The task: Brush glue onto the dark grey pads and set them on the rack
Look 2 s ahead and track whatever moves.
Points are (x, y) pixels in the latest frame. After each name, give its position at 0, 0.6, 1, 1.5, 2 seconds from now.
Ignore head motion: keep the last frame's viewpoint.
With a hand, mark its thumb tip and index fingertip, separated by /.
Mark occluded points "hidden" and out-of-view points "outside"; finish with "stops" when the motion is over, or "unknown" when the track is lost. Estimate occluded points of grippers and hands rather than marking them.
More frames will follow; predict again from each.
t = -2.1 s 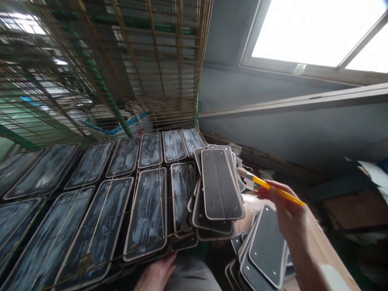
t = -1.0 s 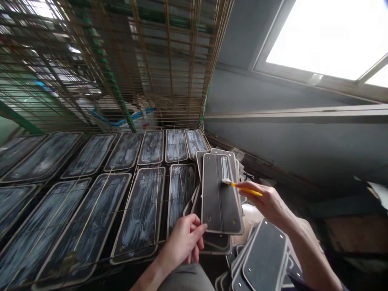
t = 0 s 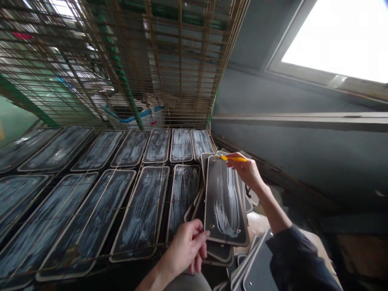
yellow-handled glue brush: (232, 158) (237, 217) (246, 198) (234, 166) (244, 164)
right hand: (230, 160)/(227, 159) (238, 222)/(233, 220) (252, 198)/(244, 196) (235, 170)/(232, 167) (242, 167)/(237, 165)

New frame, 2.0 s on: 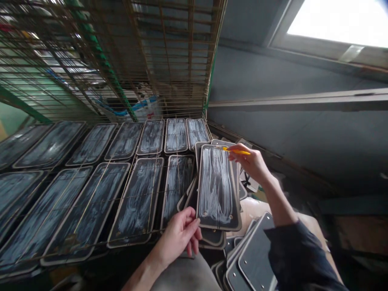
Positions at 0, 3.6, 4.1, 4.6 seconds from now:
yellow-handled glue brush: (236, 151) hidden hidden (244, 188)
dark grey pad with pale edging: (218, 186) (88, 137) (87, 137) (88, 140)
left hand: (203, 219)/(197, 226) (61, 145)/(66, 147) (59, 147)/(62, 149) (87, 169)/(86, 169)

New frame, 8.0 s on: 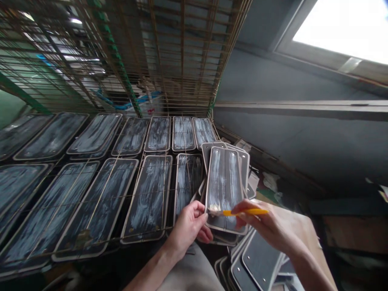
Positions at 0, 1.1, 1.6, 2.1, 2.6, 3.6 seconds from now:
yellow-handled glue brush: (238, 213) (248, 188) (245, 185) (269, 231) (252, 176) (238, 151)
right hand: (243, 215)/(235, 217) (251, 185)/(244, 187) (245, 188)/(240, 186) (274, 232)/(264, 232) (255, 178)/(247, 174) (239, 152)/(235, 151)

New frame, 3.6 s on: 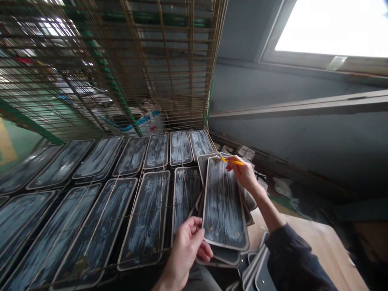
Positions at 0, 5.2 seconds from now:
yellow-handled glue brush: (229, 161) outside
right hand: (230, 162)/(226, 161) outside

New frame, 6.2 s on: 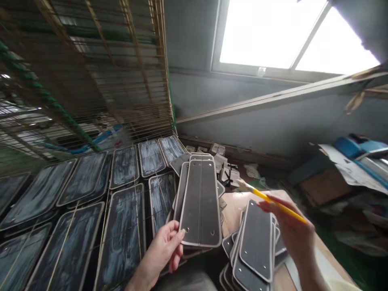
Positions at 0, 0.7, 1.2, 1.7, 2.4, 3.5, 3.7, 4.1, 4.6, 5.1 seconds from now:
yellow-handled glue brush: (272, 202) (211, 174) (211, 169) (219, 235) (196, 175) (208, 234) (214, 191) (205, 167) (224, 235) (238, 250)
dark grey pad with pale edging: (201, 202) (195, 202) (195, 201) (193, 200) (192, 201) (193, 201) (194, 201) (196, 203) stops
left hand: (187, 227)/(184, 234) (183, 228)/(182, 233) (182, 229)/(182, 234) (181, 230)/(181, 235) (176, 227)/(180, 233) (176, 229)/(179, 237) (178, 229)/(181, 232) (179, 230)/(182, 231) (179, 232)/(182, 233) (181, 235)/(182, 235)
right hand: (273, 206)/(268, 197) (213, 178)/(211, 176) (210, 172)/(210, 169) (221, 242)/(216, 238) (197, 176)/(196, 175) (215, 234)/(209, 232) (217, 192)/(214, 191) (205, 170)/(204, 168) (228, 237)/(222, 235) (242, 255)/(234, 251)

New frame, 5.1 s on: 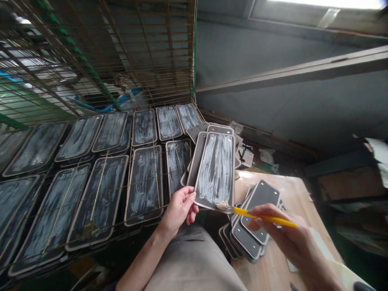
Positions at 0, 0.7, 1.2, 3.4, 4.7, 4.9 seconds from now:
yellow-handled glue brush: (256, 215) (244, 181) (242, 130) (236, 163) (230, 152) (224, 155)
dark grey pad with pale edging: (216, 171) (222, 171) (222, 170) (129, 118) stops
left hand: (198, 192)/(198, 193) (201, 192)/(200, 192) (202, 190)/(201, 193) (128, 139)/(126, 138) (188, 190)/(182, 196) (190, 191)/(184, 197)
right hand: (259, 220)/(251, 214) (250, 185)/(244, 182) (244, 131)/(240, 131) (230, 179)/(222, 167) (230, 156)/(226, 152) (224, 159)/(222, 156)

